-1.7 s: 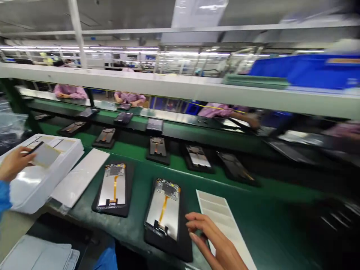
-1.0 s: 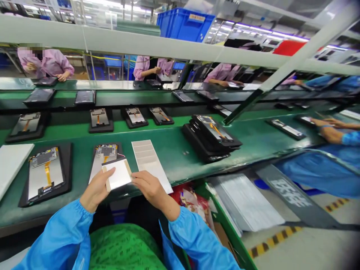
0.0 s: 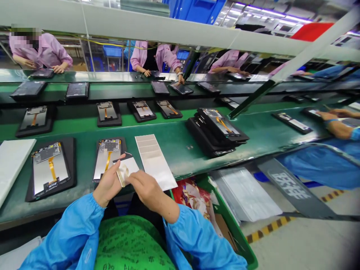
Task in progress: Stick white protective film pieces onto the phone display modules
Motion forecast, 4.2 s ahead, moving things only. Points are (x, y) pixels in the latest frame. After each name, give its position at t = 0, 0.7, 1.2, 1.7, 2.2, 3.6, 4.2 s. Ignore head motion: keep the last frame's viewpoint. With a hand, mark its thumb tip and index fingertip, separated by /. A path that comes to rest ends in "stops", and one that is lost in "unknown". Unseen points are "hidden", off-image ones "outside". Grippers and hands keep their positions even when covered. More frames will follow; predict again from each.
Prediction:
white rectangular piece with adhesive strips: (128, 170) (139, 186) (143, 187) (91, 181) (105, 167) (109, 163) (109, 163)
left hand: (122, 160)/(125, 154) (137, 183)/(138, 166) (139, 178)/(141, 167) (83, 183)/(83, 176) (95, 164)/(95, 159) (101, 159)/(103, 152) (101, 160)/(104, 152)
right hand: (136, 181)/(128, 180) (185, 172)/(186, 173) (154, 198)/(150, 184) (109, 174)/(105, 171) (117, 147)/(115, 147) (119, 172)/(116, 165) (120, 172)/(116, 165)

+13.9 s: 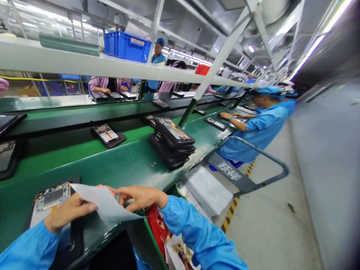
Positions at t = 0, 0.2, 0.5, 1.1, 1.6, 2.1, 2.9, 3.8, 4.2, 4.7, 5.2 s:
long white sticker sheet: (106, 202) (122, 195) (115, 190) (122, 192) (117, 190) stops
left hand: (96, 205)/(109, 199) (94, 179)/(111, 175) (111, 173)/(116, 169) (122, 200)/(126, 187) (119, 200)/(125, 188) (121, 200)/(122, 184) (122, 200)/(123, 184) (52, 236)/(66, 221) (28, 231)/(43, 215) (29, 230)/(46, 210) (29, 228)/(48, 206)

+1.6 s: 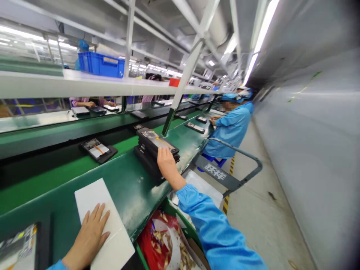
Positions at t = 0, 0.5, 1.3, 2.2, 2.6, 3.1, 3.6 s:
left hand: (104, 227)/(110, 210) (105, 228)/(106, 207) (106, 227)/(106, 207) outside outside outside outside/(3, 260)
right hand: (164, 154)/(162, 145) (113, 202)/(109, 200) (113, 200)/(109, 197) (22, 249)/(25, 251) (2, 258)/(2, 260) (6, 251)/(4, 255) (5, 251)/(2, 256)

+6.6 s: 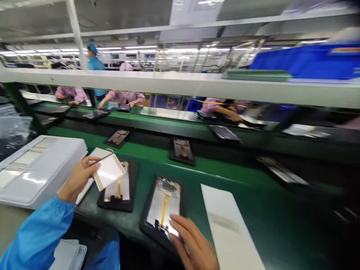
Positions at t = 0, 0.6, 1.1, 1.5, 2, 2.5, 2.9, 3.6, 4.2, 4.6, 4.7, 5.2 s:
white rectangular piece with adhesive strips: (109, 171) (191, 237) (199, 249) (202, 241) (213, 262) outside (165, 234) (139, 222) (146, 219) (137, 213) (136, 213) (162, 216)
left hand: (101, 162)/(99, 159) (192, 227)/(187, 215) (203, 238)/(195, 217) (196, 224)/(190, 207) (212, 242)/(208, 227) outside/(212, 244) (161, 234)/(152, 211) (141, 220)/(135, 199) (148, 213)/(141, 195) (138, 207)/(131, 191) (138, 207)/(131, 192) (163, 210)/(155, 194)
right hand: (174, 236)/(169, 222) outside/(215, 259) outside outside/(195, 263) (222, 269)/(216, 269) outside (178, 252)/(175, 243) (163, 217)/(163, 218) (167, 214)/(167, 215) (167, 221)/(168, 224) (166, 221)/(169, 223) (177, 195)/(175, 195)

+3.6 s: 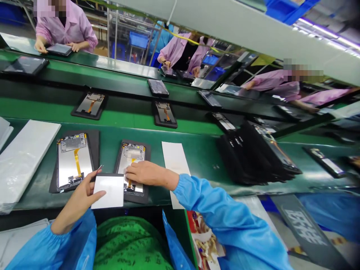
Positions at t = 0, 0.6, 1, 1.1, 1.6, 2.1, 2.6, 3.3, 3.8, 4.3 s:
white rectangular piece with adhesive strips: (108, 191) (115, 186) (105, 184) (104, 184) (131, 177) (131, 173) stops
left hand: (109, 191)/(101, 170) (115, 183)/(108, 165) (104, 180)/(96, 164) (104, 180)/(96, 164) (130, 173)/(122, 159) (129, 171)/(123, 157) (127, 169)/(125, 155) (122, 169)/(124, 158) (116, 173)/(120, 164) (118, 182)/(123, 170)
right hand: (131, 178)/(132, 178) (135, 174)/(135, 174) (135, 180)/(136, 180) (134, 179)/(137, 180) (143, 156)/(142, 156) (139, 188)/(138, 177) (138, 185)/(135, 175) stops

